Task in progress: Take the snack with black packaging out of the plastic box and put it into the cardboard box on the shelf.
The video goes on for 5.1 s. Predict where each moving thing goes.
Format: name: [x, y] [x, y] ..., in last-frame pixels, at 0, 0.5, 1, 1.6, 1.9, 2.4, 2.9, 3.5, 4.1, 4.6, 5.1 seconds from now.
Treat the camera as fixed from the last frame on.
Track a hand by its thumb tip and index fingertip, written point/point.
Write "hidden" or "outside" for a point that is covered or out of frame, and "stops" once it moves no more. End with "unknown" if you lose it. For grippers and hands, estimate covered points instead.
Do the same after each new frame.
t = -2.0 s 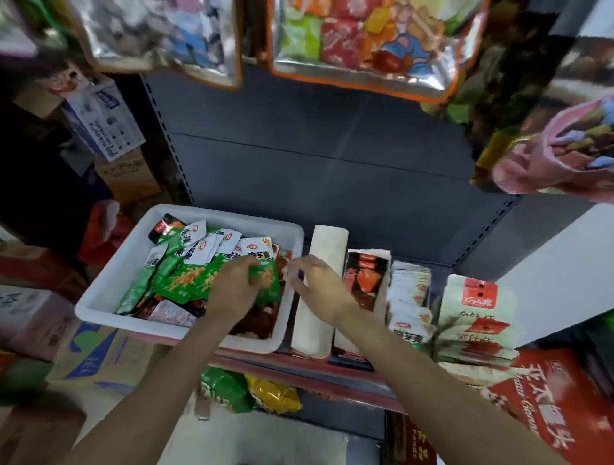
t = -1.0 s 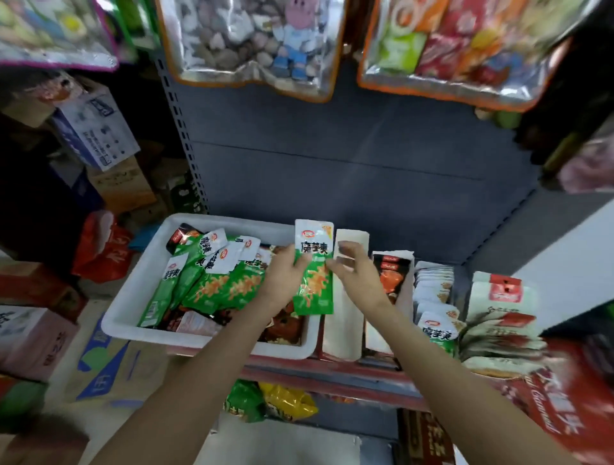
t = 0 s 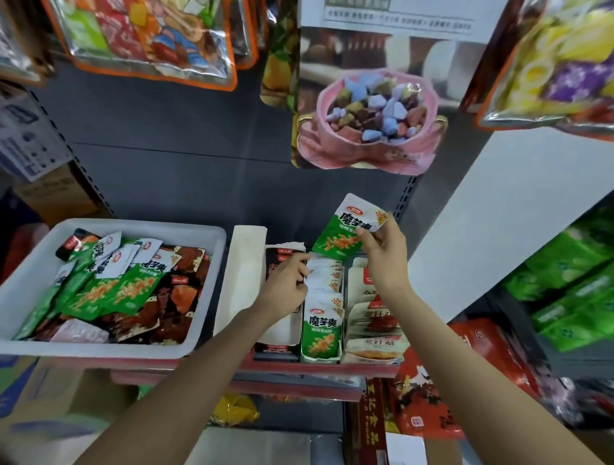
green and white snack packet: [348, 228] [330, 234] [322, 266] hidden hidden hidden hidden hidden hidden hidden hidden
green and white snack packet: [140, 283] [140, 283] [140, 283] [140, 283] [146, 281] [160, 281] [286, 237] [350, 227] [323, 266] hidden hidden
left hand: [299, 284]/[310, 258] [294, 291]/[315, 283] [300, 286]/[314, 276] [185, 273]/[192, 265] [127, 294]/[128, 271] [125, 277]/[129, 266] [259, 244]/[262, 239] [295, 271]/[314, 266] [295, 279]/[315, 270] [204, 270]/[213, 262] [105, 315]/[100, 279]
right hand: [361, 228]/[363, 224] [340, 231]/[339, 220] [337, 259]/[331, 261] [224, 277]/[218, 265] [139, 285]/[162, 266] [167, 281]/[169, 259] [292, 239]/[292, 239] [363, 233]/[362, 238] [338, 251]/[327, 255] [259, 264]/[248, 263] [116, 307]/[132, 278]

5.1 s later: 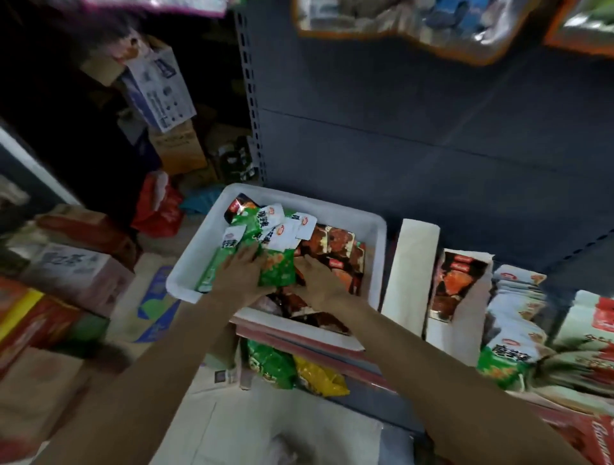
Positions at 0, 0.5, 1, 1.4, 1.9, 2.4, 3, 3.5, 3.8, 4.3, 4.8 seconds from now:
green and white snack packet: [278, 264] [280, 262] [415, 259] [592, 253] [613, 260] [561, 281] [527, 286] hidden hidden hidden hidden
green and white snack packet: hidden hidden hidden hidden hidden hidden hidden hidden hidden [268, 261] [336, 266]
left hand: [272, 286]/[265, 248] [259, 275]/[277, 264] [388, 275]/[375, 233] [483, 275]/[495, 252] [482, 291]/[513, 284] [479, 303]/[512, 297] [484, 297]/[511, 291] [409, 260]/[414, 251] [274, 258]/[264, 236] [247, 263]/[244, 243] [327, 251]/[328, 238]
right hand: [288, 282]/[295, 254] [295, 263]/[298, 258] [419, 253]/[429, 240] [591, 253]/[599, 236] [610, 262]/outside [558, 270]/[583, 276] [547, 280]/[534, 286] [456, 265]/[444, 258] [316, 268]/[319, 236] [275, 274]/[275, 248] [351, 246]/[360, 231]

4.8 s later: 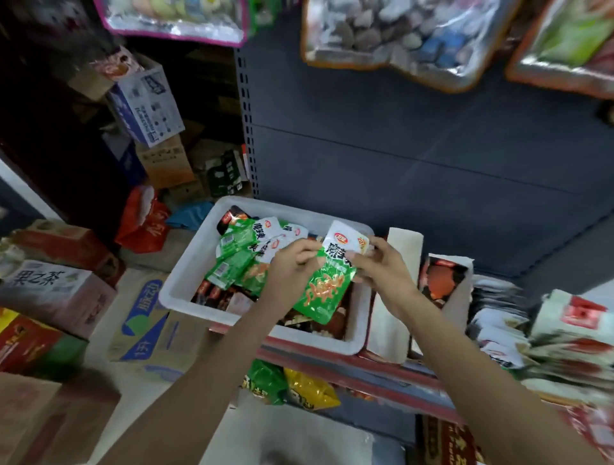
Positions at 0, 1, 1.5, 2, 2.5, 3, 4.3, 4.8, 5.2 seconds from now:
green and white snack packet: [331, 272] [538, 270] [498, 286] [494, 282] [502, 283] [502, 283] hidden hidden hidden
green and white snack packet: hidden hidden hidden hidden hidden [263, 262] [578, 260] [554, 270] [505, 281]
left hand: [323, 258]/[324, 246] [476, 307]/[493, 295] [490, 295]/[496, 289] [484, 292]/[488, 285] [321, 268]/[312, 247] [252, 263]/[241, 226] [480, 290]/[491, 275] [482, 291]/[499, 287] [479, 292]/[494, 281]
right hand: [346, 253]/[354, 238] [569, 272]/[572, 267] [528, 277]/[513, 276] [514, 280]/[502, 274] [355, 270]/[352, 248] [267, 286]/[278, 242] [604, 251]/outside [580, 259]/[571, 257] [528, 279]/[509, 277]

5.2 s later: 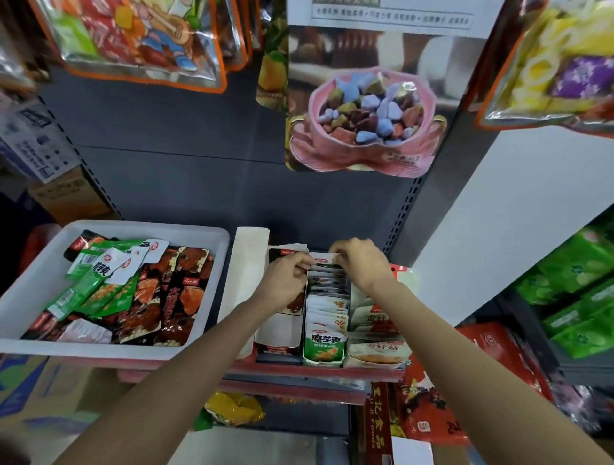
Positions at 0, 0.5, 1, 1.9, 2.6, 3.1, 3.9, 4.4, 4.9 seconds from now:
green and white snack packet: hidden [71, 281] [71, 274] [165, 245] [337, 247] [324, 270] [319, 268] hidden hidden
green and white snack packet: hidden hidden hidden [111, 282] [111, 282] [111, 282] [111, 282] [111, 282] [93, 267]
left hand: [299, 274]/[315, 261] [218, 264]/[227, 257] [106, 289]/[92, 274] [172, 259]/[178, 258] [298, 292]/[318, 283] [299, 291]/[319, 279] [217, 270]/[224, 264] [95, 286]/[91, 247] [68, 278]/[69, 267]
right hand: [342, 254]/[330, 255] [248, 261]/[242, 252] [112, 297]/[130, 256] [209, 248]/[207, 250] [358, 244]/[354, 244] [338, 262]/[337, 257] [243, 265]/[238, 251] [114, 296]/[132, 252] [110, 271]/[137, 244]

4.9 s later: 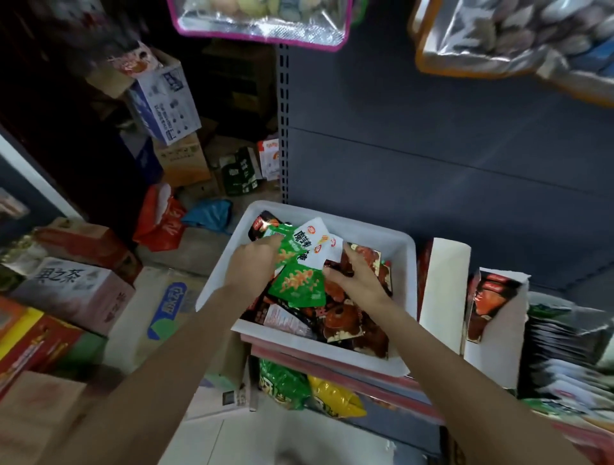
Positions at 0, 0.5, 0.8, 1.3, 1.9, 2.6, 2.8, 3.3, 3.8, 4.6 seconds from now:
green and white snack packet: [299, 257] [492, 268] outside [607, 303] [562, 307] [560, 297] [560, 297] [560, 297] [560, 297] hidden
green and white snack packet: hidden hidden hidden [307, 279] [307, 279] [307, 279] [307, 279] [305, 274] [433, 269] outside
left hand: [273, 263]/[276, 252] [433, 269]/[429, 269] [537, 311]/[547, 291] [538, 334]/[568, 320] [552, 321]/[564, 314] [330, 276]/[325, 254] [299, 268]/[302, 234] [283, 261]/[292, 250] [413, 263]/[411, 256] [607, 290]/[613, 290]
right hand: [324, 266]/[338, 240] [505, 265]/[505, 268] outside outside [585, 305]/[566, 301] [369, 281]/[372, 250] [328, 280]/[341, 240] [325, 275]/[335, 247] [440, 265]/[444, 255] outside

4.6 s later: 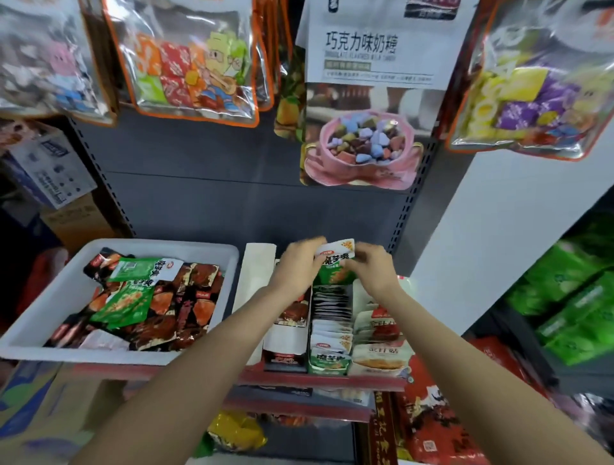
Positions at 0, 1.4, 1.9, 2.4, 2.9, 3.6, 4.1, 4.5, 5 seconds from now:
green and white snack packet: [145, 269] [145, 269] [150, 280] [171, 270] [311, 249] [329, 272] [322, 270] [330, 263] [330, 263]
left hand: [323, 253]/[324, 252] [149, 287]/[144, 271] [139, 294]/[136, 263] [157, 265]/[158, 274] [298, 256]/[296, 256] [319, 270]/[322, 267] [306, 273]/[307, 264] [174, 273]/[173, 269] [123, 302]/[127, 300]
right hand: [342, 261]/[343, 263] [171, 281]/[177, 256] [166, 293]/[164, 271] [183, 261]/[183, 261] [318, 238]/[318, 240] [338, 269]/[333, 265] [316, 271]/[315, 263] [202, 280]/[202, 263] [139, 298]/[159, 292]

